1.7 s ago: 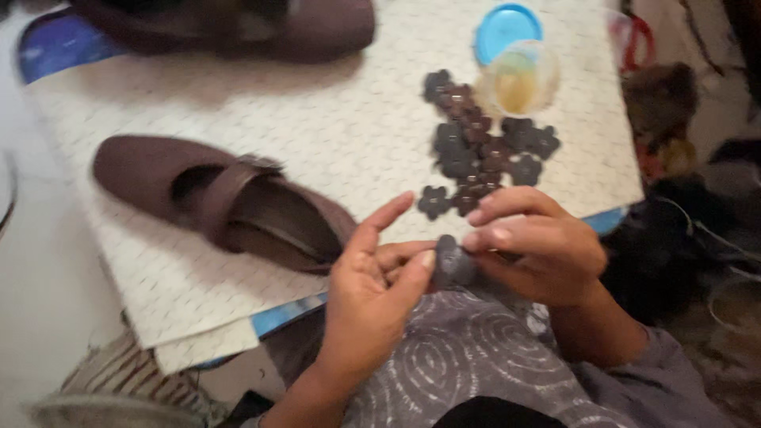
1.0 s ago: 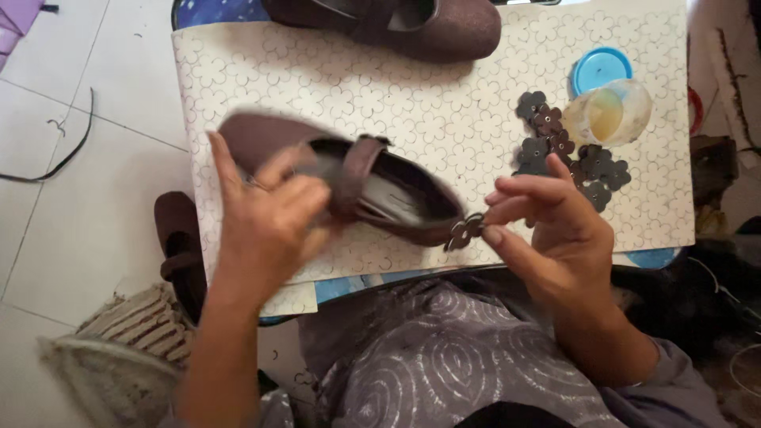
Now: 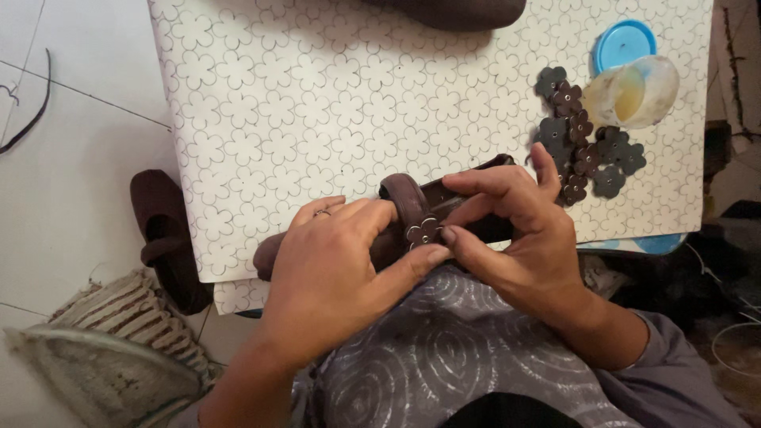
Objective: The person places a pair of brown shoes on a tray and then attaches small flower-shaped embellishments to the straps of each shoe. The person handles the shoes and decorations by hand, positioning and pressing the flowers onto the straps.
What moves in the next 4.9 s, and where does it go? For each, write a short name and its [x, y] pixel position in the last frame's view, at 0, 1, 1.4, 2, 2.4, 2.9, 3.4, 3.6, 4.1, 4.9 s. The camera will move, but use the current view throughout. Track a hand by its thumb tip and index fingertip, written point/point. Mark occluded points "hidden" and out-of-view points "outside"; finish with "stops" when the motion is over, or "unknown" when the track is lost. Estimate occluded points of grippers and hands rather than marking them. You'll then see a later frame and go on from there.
brown strap shoe: [390, 220] [397, 243] [408, 265] [400, 219] [376, 218] [309, 185] [345, 188] stops
brown leather flower: [424, 234] [427, 282] hidden hidden hidden hidden [375, 228] stops
clear plastic glue cup: [631, 93] [631, 93] [631, 93] [631, 93] [631, 93] [631, 93] [614, 108] [624, 122] [628, 99] [628, 99]
left hand: [445, 258]/[392, 245] [425, 287]/[399, 285] [431, 311]/[407, 300] [403, 256]/[388, 267] [398, 261]/[363, 276] [329, 233]/[319, 222] [397, 248]/[392, 237] [469, 243]/[477, 228] [572, 170]/[615, 92] [541, 146]/[579, 98]
right hand: [448, 235]/[449, 183] [454, 284]/[458, 222] [480, 293]/[474, 252] [488, 261]/[497, 211] [599, 206]/[673, 141] [582, 143]/[622, 102] [560, 133]/[602, 102] [569, 151]/[615, 123] [574, 165]/[623, 132] outside/[724, 272]

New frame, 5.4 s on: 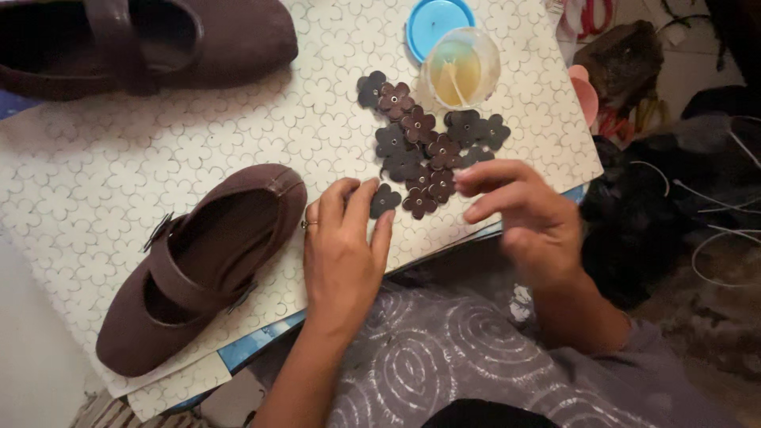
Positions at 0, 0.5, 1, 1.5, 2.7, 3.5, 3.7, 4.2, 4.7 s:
brown leather flower: [241, 295] [241, 295] [241, 295] [241, 295] [241, 295] [245, 280] [249, 271] [258, 267] [264, 266]
brown leather flower: [383, 200] [396, 229] [395, 238] [390, 249] [298, 279] [229, 257] [222, 250] [239, 244] [243, 244]
left hand: [389, 217]/[371, 183] [382, 237]/[378, 200] [376, 247]/[367, 200] [374, 252]/[363, 205] [244, 315]/[230, 286] [168, 257]/[133, 204] [169, 248]/[132, 192] [207, 259]/[131, 195] [216, 259]/[124, 199]
right hand: [513, 234]/[477, 217] [436, 245]/[415, 236] [420, 253]/[397, 244] [425, 249]/[403, 237] [324, 275]/[283, 212] [235, 250]/[191, 181] [221, 245]/[179, 176] [234, 244]/[188, 183] [239, 246]/[192, 182]

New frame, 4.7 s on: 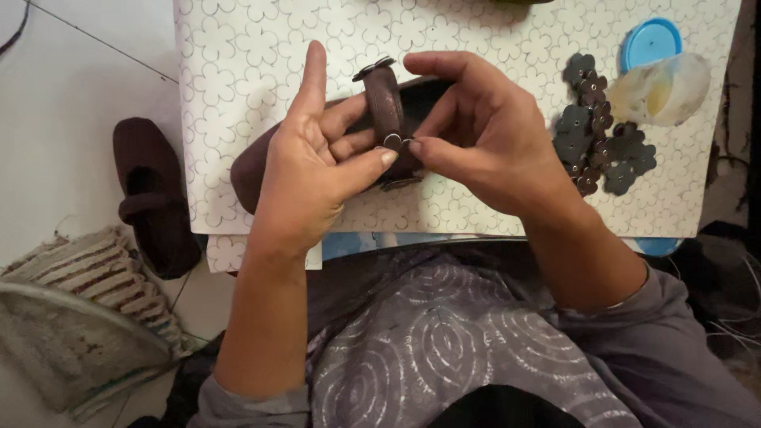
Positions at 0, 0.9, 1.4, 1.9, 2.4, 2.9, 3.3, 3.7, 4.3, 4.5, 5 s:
brown leather flower: [401, 183] [398, 187] [376, 194] [396, 193] stops
brown leather flower: [397, 152] [388, 172] [360, 174] [385, 177] stops
brown leather flower: hidden hidden hidden [586, 186] [575, 190] [582, 204] [538, 204] [529, 208] [520, 209] [507, 202] [485, 205]
left hand: [383, 151]/[312, 49] [389, 178]/[328, 84] [366, 182]/[303, 88] [469, 213]/[488, 196] [545, 206]/[548, 175] [544, 213]/[536, 200] [509, 200]/[517, 197] [500, 199]/[511, 207] [496, 200]/[504, 213] [496, 196]/[499, 193] [472, 199]/[475, 185]
right hand: [414, 149]/[411, 66] [506, 186]/[520, 112] [575, 182]/[613, 132] [567, 203]/[627, 143] [568, 206]/[603, 150] [563, 215]/[622, 173] [557, 228]/[576, 204] [541, 232]/[542, 211] [543, 233]/[543, 212] [592, 210]/[601, 185] [575, 128]/[618, 102]

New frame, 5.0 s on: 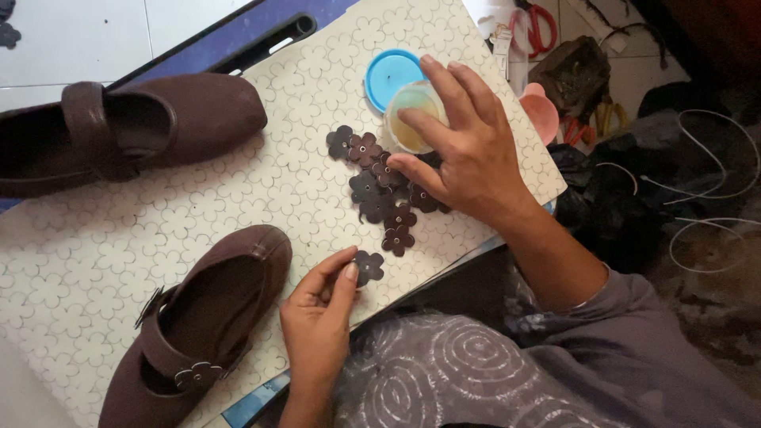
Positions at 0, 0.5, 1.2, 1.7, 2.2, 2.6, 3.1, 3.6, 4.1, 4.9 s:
brown strap shoe: [194, 331] [194, 331] [194, 331] [194, 331] [194, 331] [196, 314] [215, 328] [221, 336] stops
brown leather flower: [367, 266] [363, 262] [378, 277] [376, 319] [305, 385] [201, 325] [241, 345] [244, 366] [247, 363] [255, 349]
left hand: [353, 270]/[353, 250] [349, 270]/[338, 243] [362, 283]/[351, 248] [356, 319]/[352, 281] [300, 371]/[311, 336] [162, 332]/[113, 304] [221, 345]/[156, 307] [217, 357]/[165, 319] [249, 354]/[172, 318] [259, 348]/[179, 315]
right hand: [391, 160]/[410, 116] [409, 190]/[435, 149] [409, 286]/[386, 281] [395, 294]/[385, 283] [325, 373]/[280, 362] [221, 302]/[169, 232] [250, 320]/[203, 253] [255, 344]/[201, 271] [252, 343]/[183, 273] [277, 341]/[232, 268]

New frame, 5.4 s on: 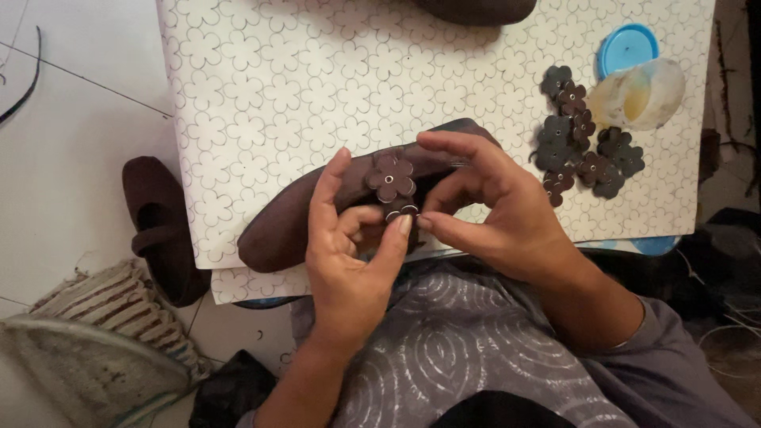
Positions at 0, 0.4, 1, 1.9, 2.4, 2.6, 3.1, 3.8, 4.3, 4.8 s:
brown strap shoe: [363, 195] [361, 191] [361, 192] [364, 182] [363, 175] [362, 169] [355, 170] [385, 209] [405, 173] [401, 172]
brown leather flower: hidden hidden hidden [397, 222] [389, 211] [390, 205] hidden hidden [381, 182] [385, 177]
brown leather flower: [403, 216] [402, 208] [401, 213] [390, 177] [384, 160] [372, 150] hidden hidden [438, 180] [430, 175]
left hand: [401, 224]/[343, 159] [401, 220]/[351, 154] [404, 222]/[342, 146] [382, 166]/[355, 130] [372, 149]/[341, 106] [346, 146]/[332, 109] [390, 205]/[321, 115] [445, 157]/[397, 75] [335, 176]/[277, 121] [383, 187]/[324, 140]
right hand: [426, 226]/[424, 142] [425, 219]/[422, 135] [422, 218]/[419, 134] [409, 234]/[416, 122] [391, 214]/[423, 90] [421, 181]/[463, 81] [382, 179]/[349, 146] [468, 222]/[536, 81] [442, 218]/[533, 127] [384, 189]/[355, 159]

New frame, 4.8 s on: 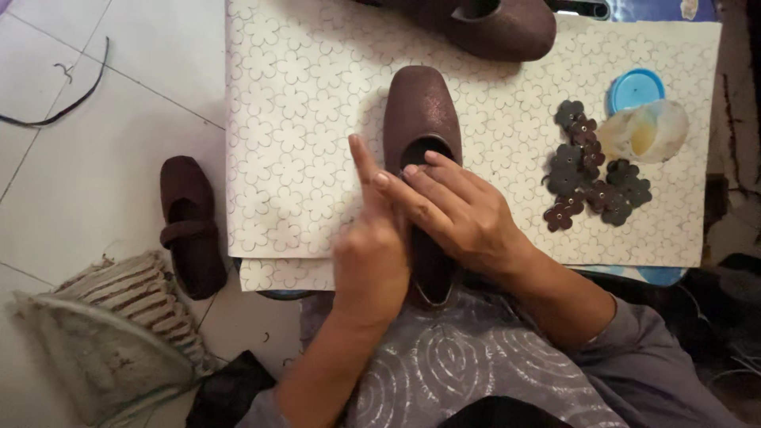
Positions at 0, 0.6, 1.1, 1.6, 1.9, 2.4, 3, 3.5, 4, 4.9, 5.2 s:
brown strap shoe: [424, 184] [424, 185] [401, 174] [49, 110] [120, 89] [137, 94] stops
brown strap shoe: [464, 26] [464, 26] [464, 26] [464, 26] [464, 26] [464, 26] [464, 26] [349, 51] [404, 116] stops
brown leather flower: [409, 189] [412, 186] [396, 178] [48, 108] [124, 93] [145, 115] hidden hidden hidden hidden hidden
brown leather flower: [451, 190] [443, 186] [440, 180] [81, 87] [137, 71] [161, 95] hidden hidden hidden hidden hidden
brown leather flower: hidden hidden hidden hidden hidden hidden [567, 186] [567, 186] [567, 186] [564, 194] [549, 217]
left hand: [405, 199]/[357, 152] [414, 212]/[350, 150] [372, 206]/[321, 149] [63, 136]/outside [132, 106]/[58, 114] [225, 217]/[150, 224] [295, 54]/outside [289, 128]/[296, 108] [424, 200]/[410, 175] [549, 203]/[549, 189] [534, 219]/[521, 177]
right hand: [407, 200]/[386, 169] [450, 190]/[494, 158] [452, 215]/[540, 189] [442, 214]/[495, 169] [443, 218]/[485, 168] [434, 226]/[462, 163] [621, 187]/[738, 156] [590, 177]/[627, 150] [591, 178]/[629, 159] [671, 284]/[662, 263] [606, 264]/[604, 241]

